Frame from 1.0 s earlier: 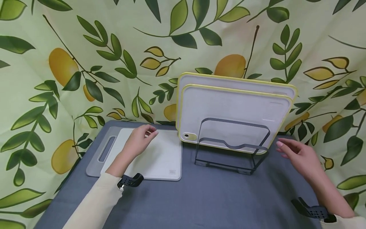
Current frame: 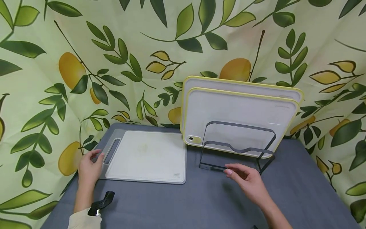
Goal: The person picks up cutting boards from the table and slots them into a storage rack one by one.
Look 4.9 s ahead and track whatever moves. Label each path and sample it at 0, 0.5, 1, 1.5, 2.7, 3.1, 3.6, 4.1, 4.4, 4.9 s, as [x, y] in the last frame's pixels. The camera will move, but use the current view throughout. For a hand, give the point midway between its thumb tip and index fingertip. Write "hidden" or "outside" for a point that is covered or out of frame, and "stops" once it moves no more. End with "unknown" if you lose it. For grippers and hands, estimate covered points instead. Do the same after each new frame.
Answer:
gray-rimmed white cutting board with handle: [142, 155] [142, 155] [142, 155] [141, 155] [139, 162] [138, 163] [137, 165] [137, 164] stops
left hand: [101, 153] [103, 156] [103, 156] [103, 156] [96, 163] [95, 166] [90, 171] stops
right hand: [228, 170] [207, 171] [188, 163] [181, 161] stops

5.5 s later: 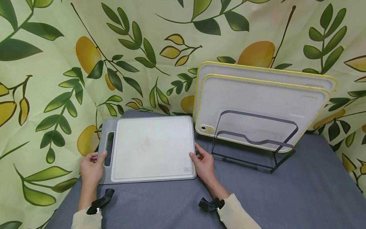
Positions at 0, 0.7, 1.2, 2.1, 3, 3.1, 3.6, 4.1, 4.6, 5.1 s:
gray-rimmed white cutting board with handle: [148, 149] [147, 149] [145, 149] [145, 148] [147, 147] [147, 147] [151, 143] [153, 141] [167, 135] [191, 125]
left hand: [102, 154] [103, 155] [100, 155] [100, 154] [101, 155] [101, 156] [105, 153] [106, 150] [117, 139] [140, 126]
right hand: [194, 148] [195, 149] [195, 150] [196, 148] [198, 147] [199, 147] [204, 143] [208, 142] [226, 142] [255, 135]

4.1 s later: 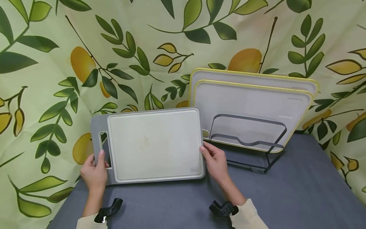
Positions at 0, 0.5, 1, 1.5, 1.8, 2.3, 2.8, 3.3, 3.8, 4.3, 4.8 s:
gray-rimmed white cutting board with handle: [148, 146] [162, 139] [185, 129] [209, 118] [221, 111] [240, 101] [248, 98] [246, 103] [245, 108] [245, 114] [242, 120]
left hand: [102, 157] [113, 145] [135, 132] [153, 119] [163, 113] [177, 102] [186, 97] [188, 102] [190, 107] [190, 113] [190, 121]
right hand: [202, 146] [219, 144] [247, 137] [273, 128] [287, 123] [305, 116] [313, 112] [309, 115] [305, 120] [302, 127] [301, 133]

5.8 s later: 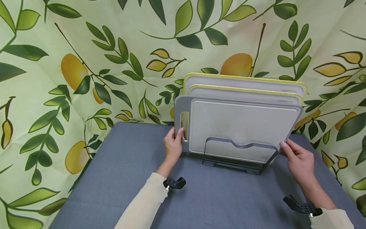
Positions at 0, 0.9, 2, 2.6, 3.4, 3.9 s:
left hand: [184, 133] [186, 133] [185, 134] [177, 139] [157, 142] [154, 141]
right hand: [287, 140] [289, 142] [284, 150] [285, 153] [294, 154] [290, 154]

